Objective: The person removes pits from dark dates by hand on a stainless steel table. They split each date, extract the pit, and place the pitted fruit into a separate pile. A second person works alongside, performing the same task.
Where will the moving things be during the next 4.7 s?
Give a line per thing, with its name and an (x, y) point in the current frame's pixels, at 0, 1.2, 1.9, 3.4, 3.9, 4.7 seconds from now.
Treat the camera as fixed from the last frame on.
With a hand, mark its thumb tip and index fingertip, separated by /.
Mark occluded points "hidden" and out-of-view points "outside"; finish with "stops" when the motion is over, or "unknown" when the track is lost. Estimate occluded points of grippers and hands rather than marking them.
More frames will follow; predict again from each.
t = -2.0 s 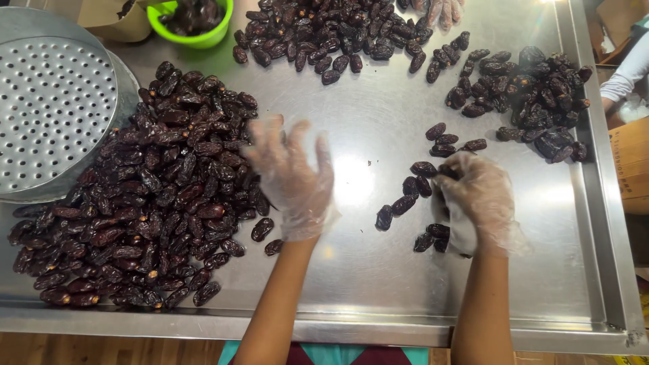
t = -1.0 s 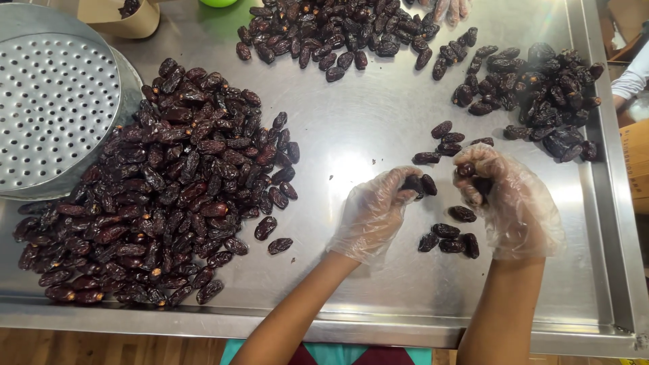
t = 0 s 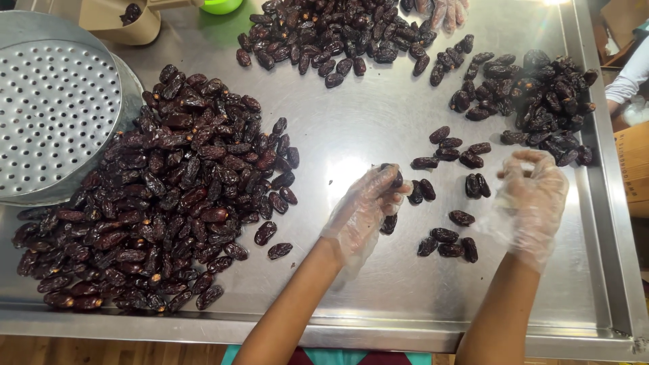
handful of reddish-brown dates: hidden (452, 180) (417, 196) (435, 202) (424, 195) (424, 196)
left hand: (395, 171)/(394, 172) (377, 167)/(386, 173) (419, 176)/(407, 167) (403, 177)/(411, 176) (395, 167)/(398, 174) (380, 159)/(393, 169)
right hand: (507, 160)/(508, 156) (454, 176)/(453, 168) (408, 175)/(401, 166) (437, 184)/(423, 192) (415, 161)/(412, 160) (410, 170)/(391, 168)

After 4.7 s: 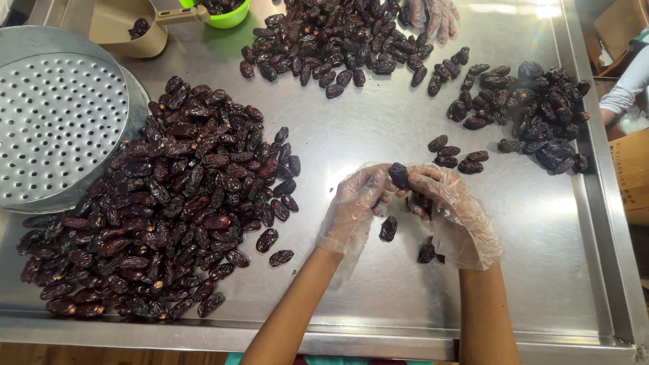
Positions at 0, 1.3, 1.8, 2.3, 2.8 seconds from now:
handful of dark dates: (391, 180) (389, 181) (384, 176) (380, 178) (380, 195)
handful of reddish-brown dates: (422, 202) (420, 203) (421, 187) (435, 184) hidden
left hand: (379, 165)/(392, 175) (402, 172)/(399, 160) (387, 162)/(395, 170) (380, 166)/(384, 180) (373, 163)/(394, 165)
right hand: (408, 176)/(390, 175) (411, 192)/(401, 175) (424, 163)/(415, 153) (440, 167)/(429, 164) (398, 175)/(389, 188)

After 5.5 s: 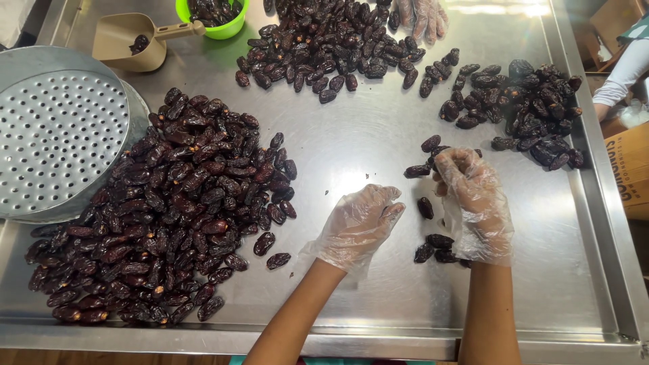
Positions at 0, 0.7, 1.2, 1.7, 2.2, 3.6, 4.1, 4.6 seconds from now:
handful of dark dates: hidden hidden hidden hidden (379, 199) (409, 218) (398, 196) hidden
handful of reddish-brown dates: hidden (439, 172) (437, 176) (435, 181) hidden (437, 204) (447, 194) (511, 207)
wrinkled dark date: (384, 221) (384, 221) (384, 221) (394, 208) (379, 185) hidden hidden hidden
wrinkled dark date: (423, 252) (423, 252) (423, 252) (423, 252) (423, 252) (409, 218) (403, 194) hidden
left hand: (365, 194)/(374, 193) (390, 174)/(401, 182) (394, 186)/(386, 183) (408, 219)/(398, 212) (380, 175)/(386, 179) (420, 230)/(408, 217) (404, 203)/(406, 181) (449, 235)/(442, 238)
right hand: (438, 154)/(437, 161) (465, 150)/(430, 162) (413, 204)/(419, 186) (423, 187)/(430, 168) (446, 225)/(450, 214) (429, 204)/(434, 198) (453, 183)/(438, 183) (476, 214)/(482, 218)

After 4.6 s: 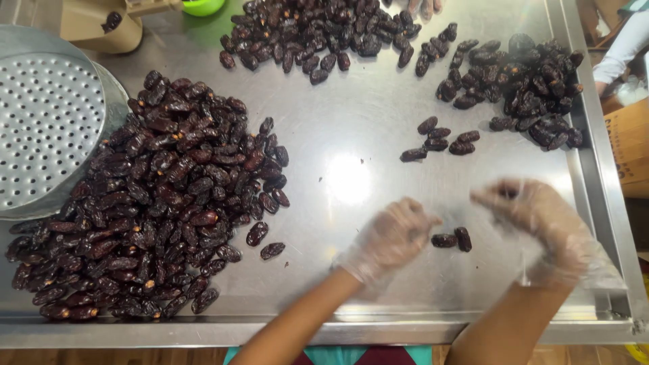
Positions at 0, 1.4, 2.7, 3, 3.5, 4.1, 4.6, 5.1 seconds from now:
handful of dark dates: hidden (392, 195) (332, 166) (229, 141) (191, 154) (190, 155) hidden hidden
handful of reddish-brown dates: (508, 191) (450, 172) (440, 179) hidden hidden hidden hidden hidden
oval dark date: (443, 240) (401, 183) hidden hidden hidden hidden hidden hidden
long dark date: (462, 239) (426, 173) hidden hidden hidden hidden hidden hidden
left hand: (446, 221)/(438, 224) (402, 173)/(401, 183) (309, 150)/(330, 145) (217, 140)/(229, 124) (179, 160)/(196, 108) (180, 157)/(190, 129) (188, 152)/(174, 133) (162, 190)/(111, 166)
right hand: (473, 198)/(479, 202) (427, 182)/(429, 164) (424, 169)/(434, 150) (538, 132)/(527, 133) (594, 139)/(563, 110) (574, 141)/(497, 112) outside (514, 142)/(456, 112)

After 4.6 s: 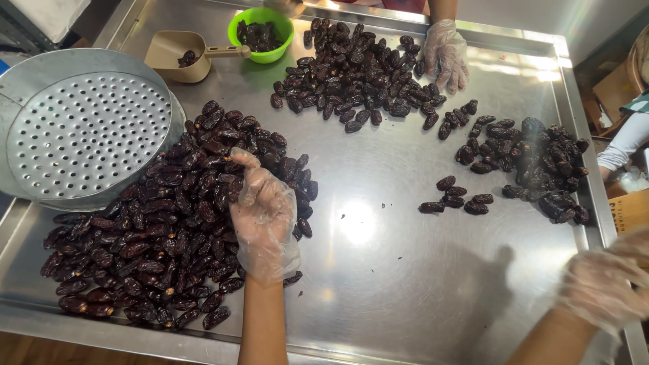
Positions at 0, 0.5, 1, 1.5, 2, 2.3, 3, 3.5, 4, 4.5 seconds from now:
small cluster of dark dates: (454, 198) (454, 198) (454, 198) (467, 172) (482, 143) (475, 153) (480, 186) (475, 197) (470, 235) (470, 235)
left hand: (239, 174)/(234, 157) (223, 199)/(188, 173) (205, 198)/(183, 195) (233, 180)/(234, 162) (249, 173)/(264, 155) (261, 169)/(287, 150) (327, 164)/(371, 165) (326, 163)/(371, 164) (338, 171)/(386, 180) (344, 172)/(390, 184)
right hand: outside (517, 204)/(469, 174) (511, 205)/(465, 183) (431, 175)/(450, 161) (462, 146)/(490, 132) (462, 157)/(478, 159) (448, 191)/(468, 182) (443, 201)/(451, 196) (471, 204)/(458, 193) (421, 217)/(425, 203)

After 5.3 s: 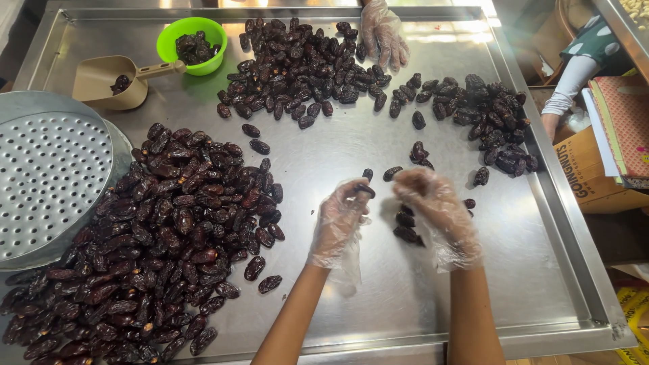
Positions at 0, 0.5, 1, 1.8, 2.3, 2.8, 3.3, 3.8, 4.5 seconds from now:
small dark date: (365, 191) (362, 200) (357, 198) (369, 206) (370, 201) (367, 201) (363, 201) (367, 203) (356, 195)
left hand: (368, 192)/(366, 181) (365, 189)/(364, 182) (354, 186)/(356, 180) (391, 220)/(378, 197) (374, 195)/(380, 191) (362, 191)/(372, 192) (363, 200)/(364, 202) (336, 205)/(368, 197) (354, 186)/(362, 185)
right hand: (389, 191)/(391, 180) (384, 229)/(389, 219) (442, 170)/(441, 159) (413, 175)/(419, 169) (409, 190)/(417, 188) (408, 175)/(400, 184) (367, 203)/(368, 199) (368, 205)/(367, 206) (380, 216)/(384, 225)

